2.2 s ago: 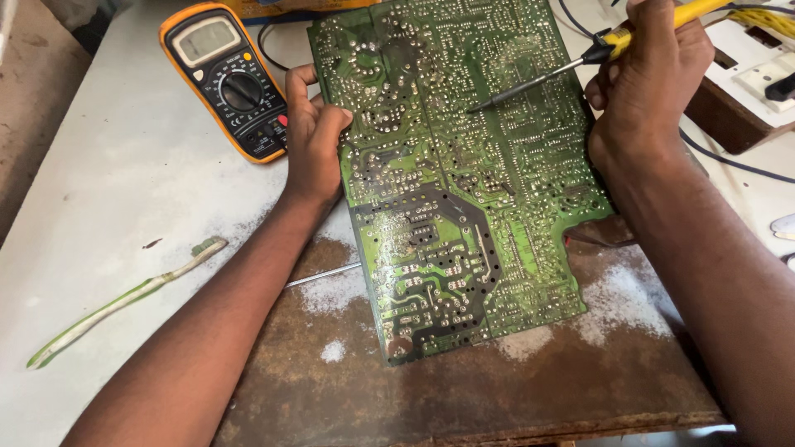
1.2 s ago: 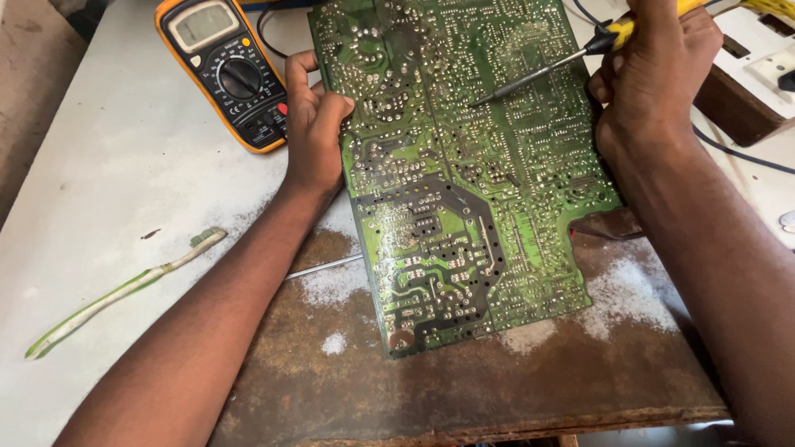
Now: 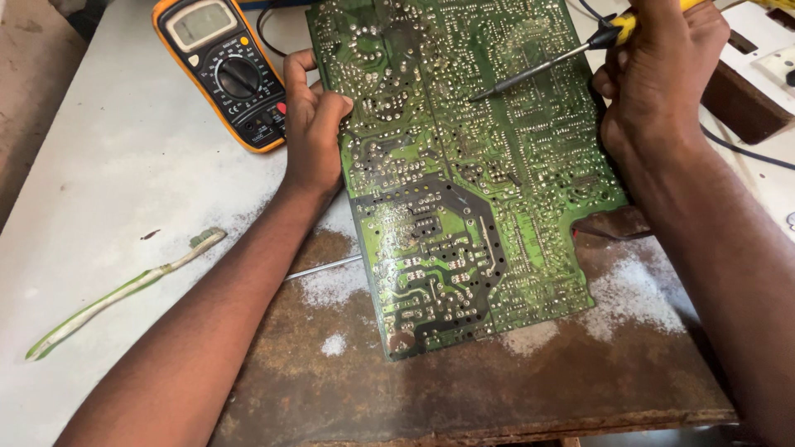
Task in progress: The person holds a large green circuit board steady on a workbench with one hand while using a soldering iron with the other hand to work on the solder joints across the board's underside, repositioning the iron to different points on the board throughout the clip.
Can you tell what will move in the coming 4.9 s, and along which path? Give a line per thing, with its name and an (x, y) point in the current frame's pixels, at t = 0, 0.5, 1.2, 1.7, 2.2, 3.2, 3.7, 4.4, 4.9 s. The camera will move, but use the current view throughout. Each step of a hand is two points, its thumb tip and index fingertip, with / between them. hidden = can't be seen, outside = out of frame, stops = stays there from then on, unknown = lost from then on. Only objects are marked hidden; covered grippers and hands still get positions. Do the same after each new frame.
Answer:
yellow-handled soldering iron: (624, 27) (623, 26) (621, 27) (622, 25) (623, 23) (619, 54) (618, 83) (604, 81) (623, 47)
right hand: outside/(639, 26) outside/(637, 28) outside/(641, 28) outside/(635, 16) outside/(637, 24) (663, 11)/(656, 39) (642, 44)/(640, 55) (636, 39)/(639, 72) outside/(658, 60)

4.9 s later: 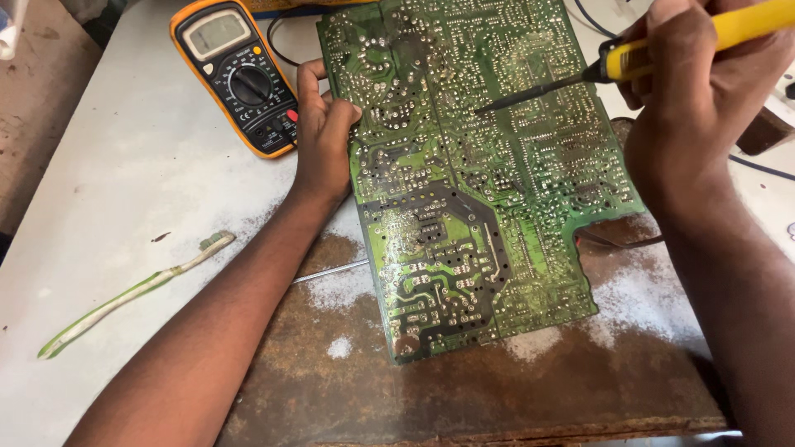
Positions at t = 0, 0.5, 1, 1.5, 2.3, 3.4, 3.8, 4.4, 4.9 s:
yellow-handled soldering iron: (626, 61) (680, 45) (723, 32) (718, 30) (629, 84) (607, 124) (608, 69) (597, 25) (596, 168)
right hand: (686, 10)/(660, 73) outside/(788, 7) outside/(731, 15) (739, 4)/(728, 22) (687, 42)/(669, 79) (647, 78)/(640, 102) (647, 5)/(639, 66) outside/(623, 27) (634, 142)/(627, 168)

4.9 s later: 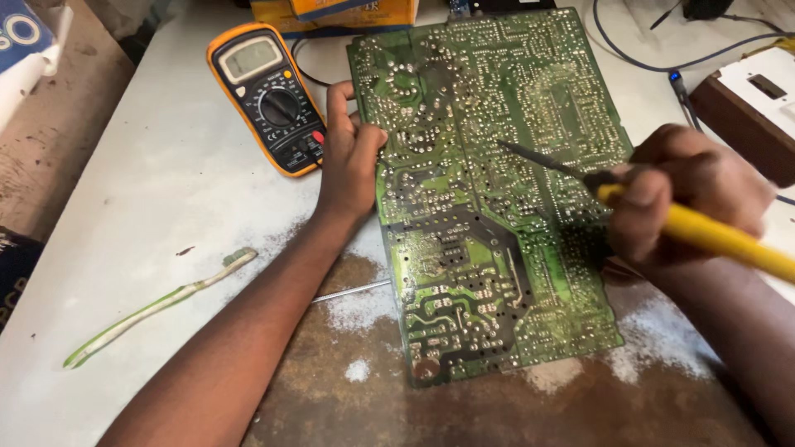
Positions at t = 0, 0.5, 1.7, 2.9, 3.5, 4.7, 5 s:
yellow-handled soldering iron: (620, 197) (568, 249) (535, 262) (633, 160) (565, 247) (553, 258) (638, 150)
large green circuit board: (497, 190) (496, 187) (482, 188) (485, 188) (484, 188) (480, 193) (479, 193)
right hand: (659, 174)/(652, 198) (554, 234)/(574, 243) (498, 245)/(545, 260) (679, 121)/(669, 149) (551, 230)/(576, 239) (520, 236)/(542, 253) (689, 110)/(672, 144)

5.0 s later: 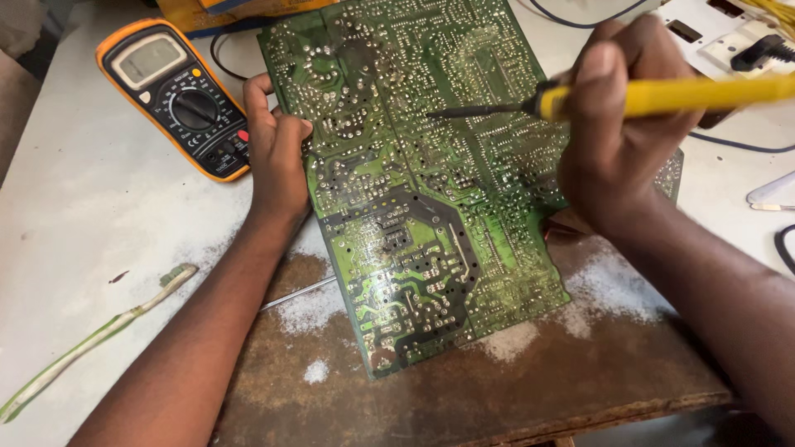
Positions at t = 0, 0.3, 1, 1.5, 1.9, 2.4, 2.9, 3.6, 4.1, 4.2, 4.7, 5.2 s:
yellow-handled soldering iron: (565, 102) (565, 98) (468, 234) (541, 132) (513, 190) (540, 131) (588, 53) (583, 47) (585, 46) (587, 47) (586, 50) (589, 43)
right hand: (605, 54)/(598, 92) (601, 58)/(593, 94) (440, 216)/(482, 236) (568, 93)/(572, 134) (514, 163)/(532, 185) (565, 88)/(576, 126) outside/(618, 60) outside/(606, 46) (615, 7)/(606, 58) (621, 8)/(605, 61) outside/(605, 44) (605, 3)/(601, 53)

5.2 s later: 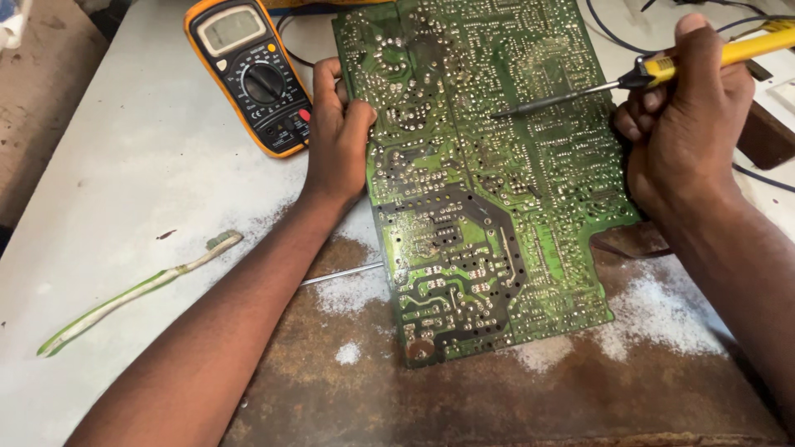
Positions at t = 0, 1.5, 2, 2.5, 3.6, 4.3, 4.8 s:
yellow-handled soldering iron: (662, 68) (666, 79) (669, 81) (661, 80) (676, 84) (664, 84) (658, 84)
left hand: (366, 100)/(361, 72) (364, 103)/(359, 72) (370, 99)/(365, 73) (368, 105)/(362, 75) (369, 106)/(364, 78) (369, 105)/(366, 80) (369, 107)/(378, 102)
right hand: (687, 30)/(673, 79) (690, 41)/(676, 76) (692, 48)/(675, 94) (698, 55)/(660, 95) (703, 48)/(684, 102) (694, 45)/(672, 105) (684, 47)/(654, 108)

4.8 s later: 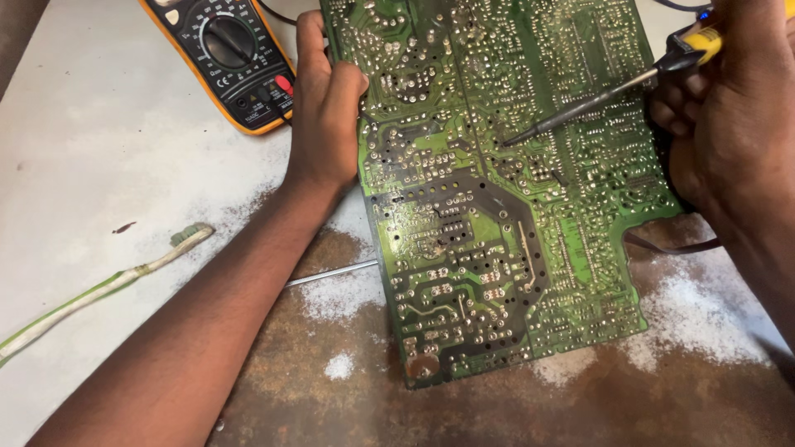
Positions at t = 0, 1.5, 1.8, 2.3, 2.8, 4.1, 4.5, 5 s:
yellow-handled soldering iron: (703, 45) (709, 44) (711, 45) (713, 43) (707, 42) (687, 138) (768, 70) (738, 58)
left hand: (356, 71)/(368, 66) (353, 71)/(364, 43) (354, 71)/(360, 34) (351, 73)/(355, 27) (354, 77)/(366, 41) (356, 77)/(357, 30) (357, 76)/(359, 36) (356, 75)/(362, 44)
right hand: outside/(693, 75) outside/(708, 81) (739, 3)/(707, 87) (741, 7)/(710, 79) (741, 7)/(706, 83) (783, 45)/(729, 98) outside/(741, 102) (784, 34)/(735, 92)

